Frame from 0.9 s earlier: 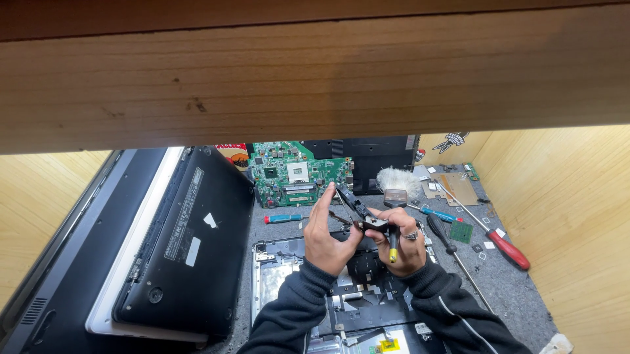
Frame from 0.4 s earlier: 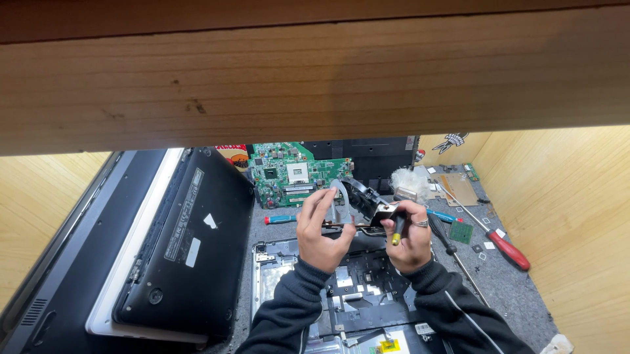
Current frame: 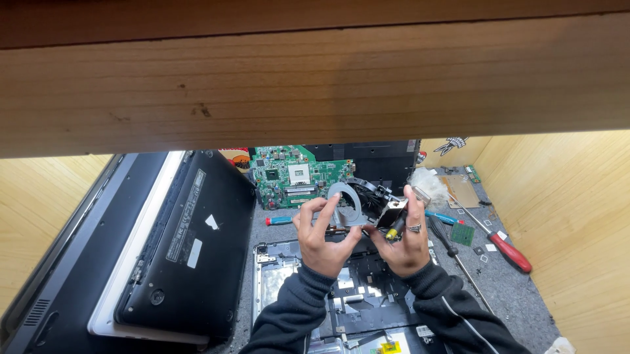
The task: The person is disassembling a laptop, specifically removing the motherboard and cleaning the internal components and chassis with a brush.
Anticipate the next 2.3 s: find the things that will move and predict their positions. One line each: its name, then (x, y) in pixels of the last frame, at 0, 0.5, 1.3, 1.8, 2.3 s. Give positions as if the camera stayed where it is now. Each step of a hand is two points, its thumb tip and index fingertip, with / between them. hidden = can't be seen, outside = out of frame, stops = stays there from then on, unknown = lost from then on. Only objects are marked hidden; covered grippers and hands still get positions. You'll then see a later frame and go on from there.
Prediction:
black laptop cooling fan with heatsink: (377, 204) (360, 202) (379, 192) (370, 197) (359, 194)
silver ring-shaped fan cover plate: (345, 204) (335, 210) (336, 206) (317, 211) (312, 210)
white-bristled brush with yellow-tipped black handle: (414, 202) (427, 205) (433, 206) (445, 199) (423, 187)
left hand: (355, 222)/(339, 195) (327, 213)/(334, 199) (319, 208)/(337, 190) (311, 200)/(326, 186) (305, 200)/(319, 184)
right hand: (369, 222)/(412, 185) (386, 213)/(402, 189) (408, 197)/(409, 199) (412, 193)/(421, 187) (365, 226)/(367, 208)

